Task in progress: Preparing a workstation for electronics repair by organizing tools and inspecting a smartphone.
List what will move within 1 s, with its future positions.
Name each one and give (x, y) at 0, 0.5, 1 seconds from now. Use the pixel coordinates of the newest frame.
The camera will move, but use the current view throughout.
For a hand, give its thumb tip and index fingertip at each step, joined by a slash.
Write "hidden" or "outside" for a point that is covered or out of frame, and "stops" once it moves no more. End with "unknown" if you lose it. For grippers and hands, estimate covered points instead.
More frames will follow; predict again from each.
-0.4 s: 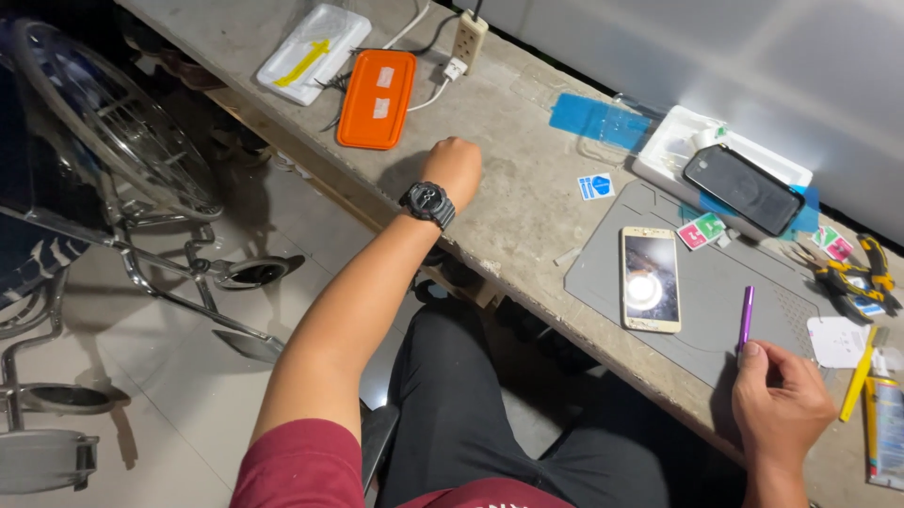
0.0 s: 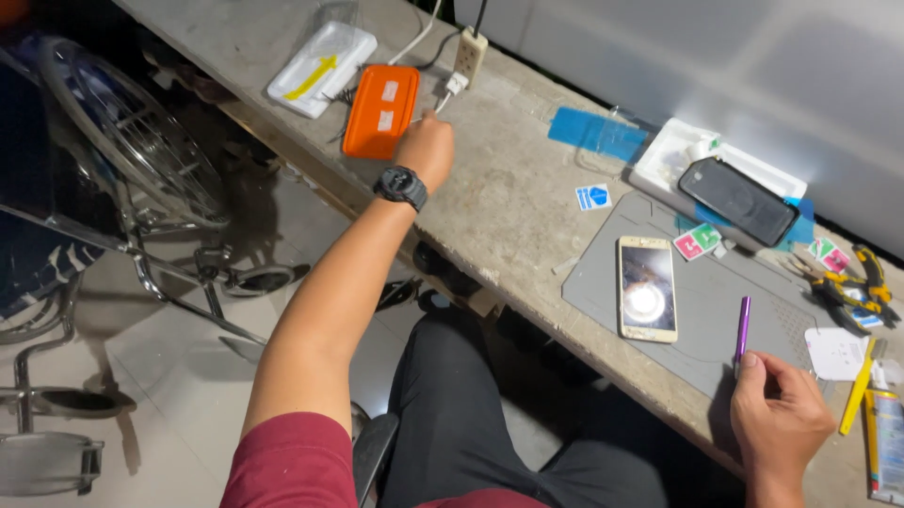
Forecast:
left hand: (435, 136)/(437, 143) (501, 188)/(505, 164) (537, 264)/(547, 247)
right hand: (757, 359)/(755, 354) (754, 355)/(752, 350) (740, 348)/(741, 346)

